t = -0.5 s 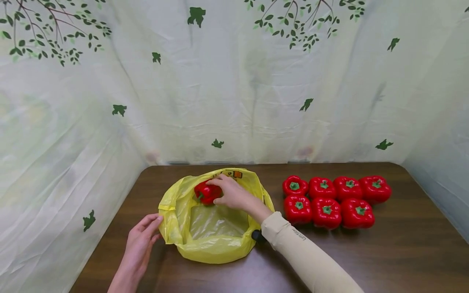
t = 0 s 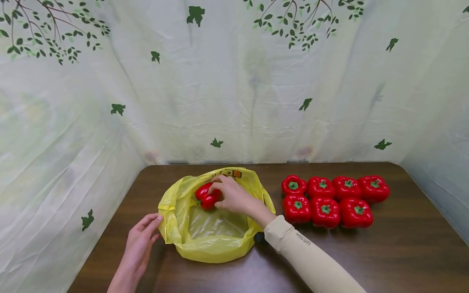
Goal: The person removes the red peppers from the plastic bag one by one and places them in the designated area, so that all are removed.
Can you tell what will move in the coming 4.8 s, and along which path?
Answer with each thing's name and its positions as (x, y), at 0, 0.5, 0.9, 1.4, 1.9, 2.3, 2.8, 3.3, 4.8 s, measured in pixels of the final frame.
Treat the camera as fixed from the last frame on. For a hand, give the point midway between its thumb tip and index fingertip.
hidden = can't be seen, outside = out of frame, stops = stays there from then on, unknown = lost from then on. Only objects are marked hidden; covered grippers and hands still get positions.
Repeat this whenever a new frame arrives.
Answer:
red bell pepper: (208, 196) (210, 200) (207, 201) (205, 211) (209, 210) (210, 209) (218, 206) (235, 209) (321, 220)
right hand: (205, 200) (205, 200) (199, 199) (196, 205) (201, 207) (203, 209) (211, 206) (229, 211) (317, 221)

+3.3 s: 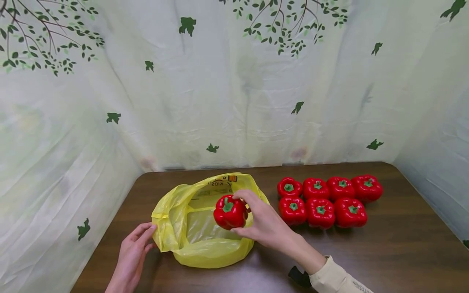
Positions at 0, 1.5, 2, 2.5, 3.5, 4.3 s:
red bell pepper: (231, 212) (316, 219) (351, 216) (384, 215) (389, 216) (378, 212)
right hand: (225, 214) (312, 221) (345, 218) (378, 218) (383, 218) (373, 213)

